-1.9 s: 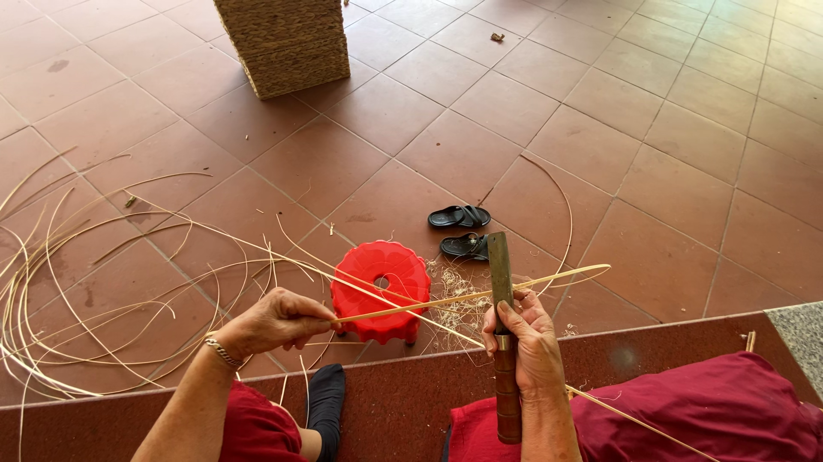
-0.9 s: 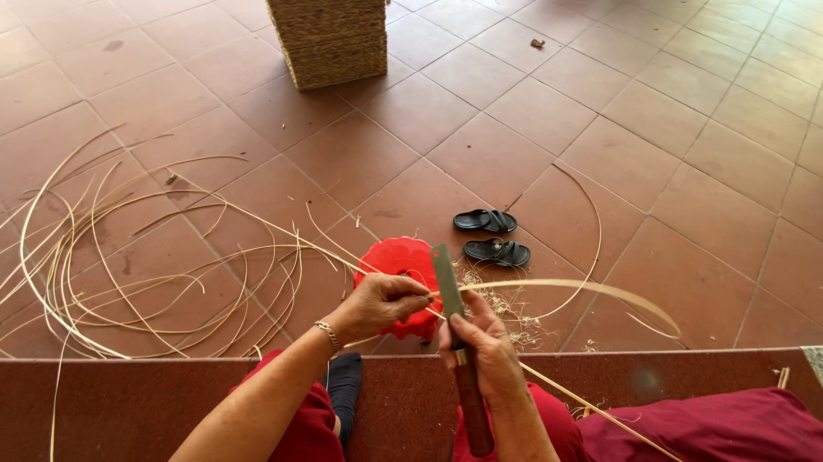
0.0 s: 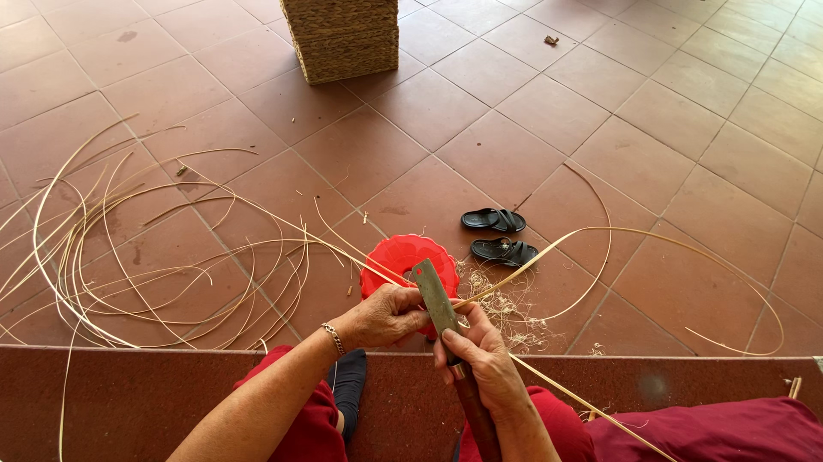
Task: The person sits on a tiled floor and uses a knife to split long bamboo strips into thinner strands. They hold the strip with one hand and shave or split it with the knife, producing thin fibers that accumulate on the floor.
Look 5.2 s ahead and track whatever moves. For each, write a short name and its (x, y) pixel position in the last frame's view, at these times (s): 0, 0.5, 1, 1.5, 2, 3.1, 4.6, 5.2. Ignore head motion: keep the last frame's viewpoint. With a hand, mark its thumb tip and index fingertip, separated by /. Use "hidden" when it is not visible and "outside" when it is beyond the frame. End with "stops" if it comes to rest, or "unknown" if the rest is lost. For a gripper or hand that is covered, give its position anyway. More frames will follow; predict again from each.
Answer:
wooden-handled knife: (457, 359) (489, 349) (507, 347) (532, 345) (576, 346) (571, 342) (504, 364) (492, 358)
thin flat bamboo strip: (547, 250) (553, 263) (523, 292) (503, 302) (486, 264) (506, 274) (484, 317) (480, 312)
left hand: (436, 316)/(449, 308) (414, 319)/(418, 327) (380, 324)/(387, 330) (344, 323)/(353, 330) (296, 306)/(308, 310) (391, 318)/(399, 325) (365, 336)/(378, 330) (362, 335)/(379, 320)
right hand: (449, 329)/(445, 307) (486, 316)/(486, 299) (509, 315)/(509, 297) (536, 312)/(537, 295) (590, 311)/(584, 291) (588, 308)/(581, 282) (508, 328)/(508, 320) (494, 323)/(496, 316)

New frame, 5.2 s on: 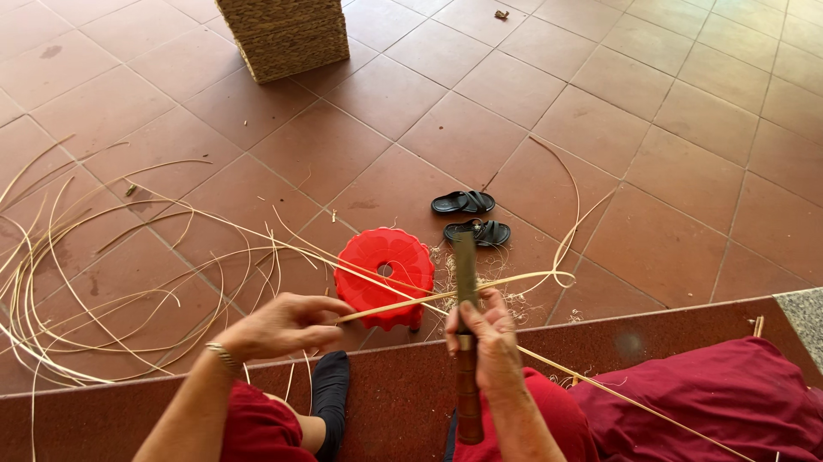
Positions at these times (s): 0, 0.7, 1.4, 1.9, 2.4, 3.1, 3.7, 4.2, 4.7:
wooden-handled knife: (467, 338) (464, 337) (526, 327) (438, 342) (570, 311) (500, 322) (431, 354) (466, 348) (484, 340)
thin flat bamboo strip: (450, 294) (441, 296) (438, 279) (444, 281) (465, 250) (471, 273) (475, 286) (482, 288) (456, 296)
left hand: (334, 334)/(351, 316) (366, 322)/(369, 323) (302, 300)/(309, 297) (396, 293)/(401, 292) (336, 299)/(346, 303) (381, 309)/(388, 313) (403, 318)/(411, 311) (388, 326)/(395, 318) (342, 324)/(350, 318)
right hand: (464, 303)/(467, 296) (463, 303)/(463, 292) (536, 292)/(529, 279) (431, 307)/(420, 285) (593, 273)/(578, 251) (500, 286)/(494, 272) (423, 326)/(418, 308) (460, 312)/(459, 301) (484, 305)/(482, 295)

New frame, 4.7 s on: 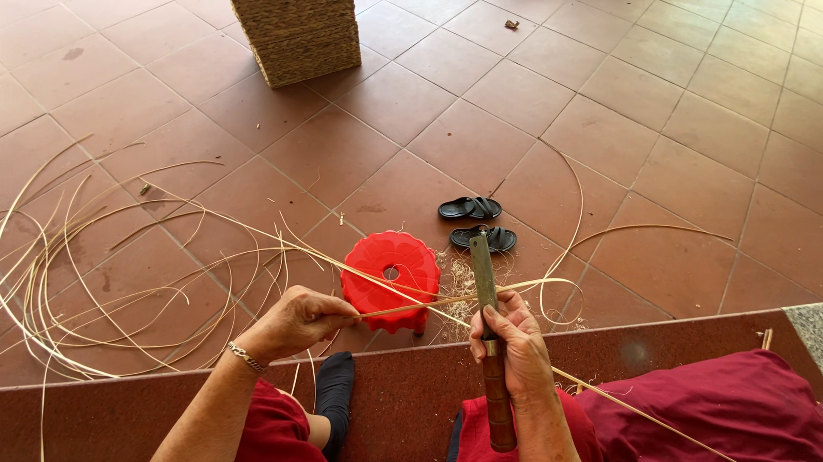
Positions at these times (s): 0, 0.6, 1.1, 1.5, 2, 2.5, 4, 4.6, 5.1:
wooden-handled knife: (491, 343) (509, 335) (504, 330) (435, 348) (482, 335) (503, 325) (458, 351) (477, 351) (517, 349)
thin flat bamboo strip: (463, 298) (456, 294) (444, 294) (445, 291) (445, 291) (438, 271) (469, 287) (442, 311) (440, 308)
left hand: (349, 323)/(356, 317) (316, 319)/(322, 317) (305, 320)/(318, 300) (403, 318)/(411, 308) (368, 309)/(377, 302) (350, 292)/(356, 271) (414, 297)/(418, 287) (417, 320)/(416, 317) (372, 317)/(370, 316)
right hand: (491, 307)/(489, 297) (512, 300)/(513, 291) (502, 295)/(504, 287) (428, 313)/(427, 303) (486, 299)/(486, 289) (512, 291)/(511, 283) (457, 323)/(445, 287) (474, 321)/(471, 305) (524, 318)/(524, 299)

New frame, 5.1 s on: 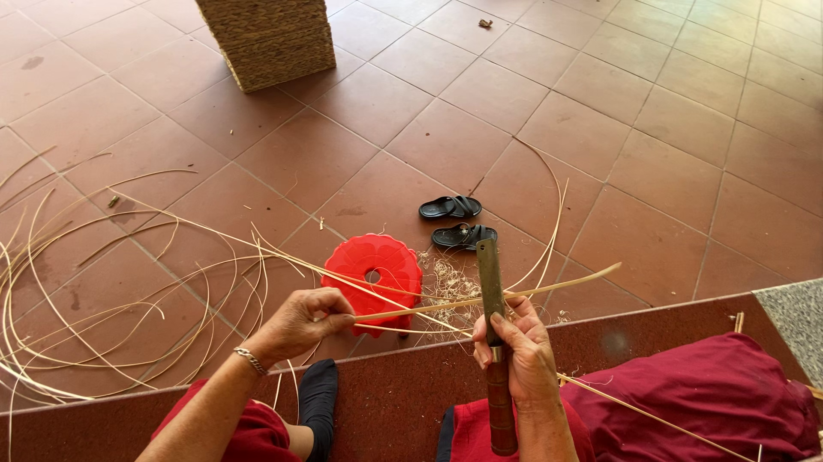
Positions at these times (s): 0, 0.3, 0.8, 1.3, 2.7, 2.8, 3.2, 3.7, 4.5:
wooden-handled knife: (495, 345) (520, 344) (452, 351) (470, 346) (468, 337) (458, 338) (448, 328) (465, 332) (430, 353)
thin flat bamboo strip: (418, 309) (418, 304) (406, 314) (400, 310) (290, 296) (282, 302) (277, 301) (257, 360) (282, 322)
left hand: (351, 322)/(349, 321) (324, 317)/(323, 316) (374, 329)/(382, 319) (371, 326)/(373, 325) (375, 286)/(374, 286) (376, 286)/(375, 286) (371, 279)/(378, 280) outside (387, 315)/(392, 311)
right hand: (500, 314)/(500, 296) (525, 312)/(528, 294) (450, 319)/(452, 308) (470, 314)/(470, 298) (463, 298)/(446, 278) (471, 294)/(445, 278) (457, 293)/(443, 268) (475, 294)/(459, 270) (443, 317)/(407, 298)

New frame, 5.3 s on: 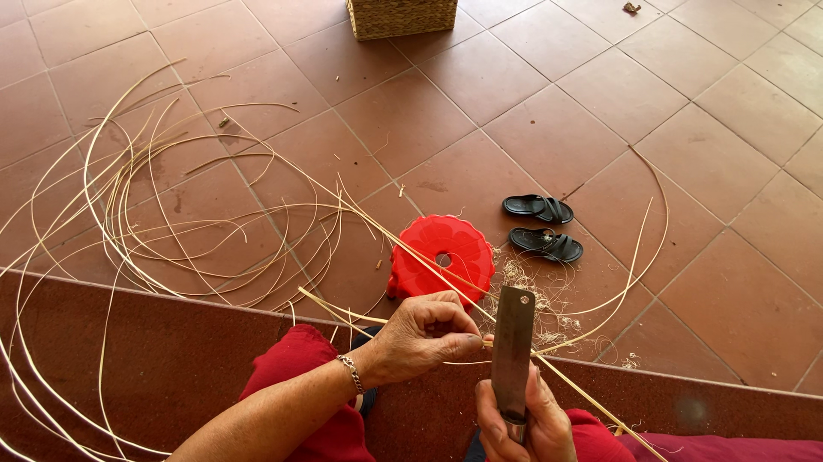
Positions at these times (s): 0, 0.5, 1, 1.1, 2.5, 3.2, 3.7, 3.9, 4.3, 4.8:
thin flat bamboo strip: (366, 318) (367, 325) (366, 329) (365, 329) (364, 321) (364, 321) (357, 335) (356, 310) (354, 315) (353, 330)
left hand: (476, 343)/(477, 342) (476, 348)/(473, 349) (479, 353)/(474, 354) (479, 353)/(474, 355) (484, 360)/(477, 355) (485, 356)/(473, 352) (489, 356)/(476, 351) (488, 357)/(473, 350) (491, 362)/(479, 354) (489, 364)/(481, 357)
right hand: (538, 367)/(491, 336) (535, 373)/(489, 341) (537, 377)/(489, 345) (536, 377)/(488, 346) (535, 375)/(490, 346) (535, 381)/(492, 339) (534, 379)/(490, 341) (538, 379)/(491, 340) (543, 377)/(493, 343) (550, 380)/(497, 353)

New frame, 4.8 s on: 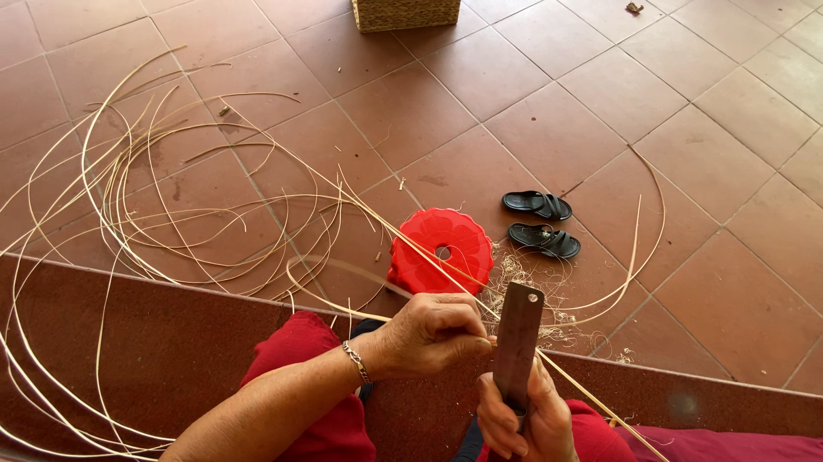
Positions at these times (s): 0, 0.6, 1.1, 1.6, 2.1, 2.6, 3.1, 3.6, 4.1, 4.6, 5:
thin flat bamboo strip: (354, 313) (355, 315) (354, 317) (352, 313) (354, 310) (356, 305) (356, 303) (354, 323) (354, 288) (351, 288) (348, 299)
right hand: (544, 363)/(494, 337) (548, 364)/(495, 326) (544, 360)/(498, 326) (545, 365)/(493, 329) (544, 367)/(494, 332) (542, 365)/(489, 335) (539, 366)/(492, 345) (545, 365)/(499, 333) (540, 364)/(488, 333) (536, 359)/(488, 336) (530, 349)/(484, 334)

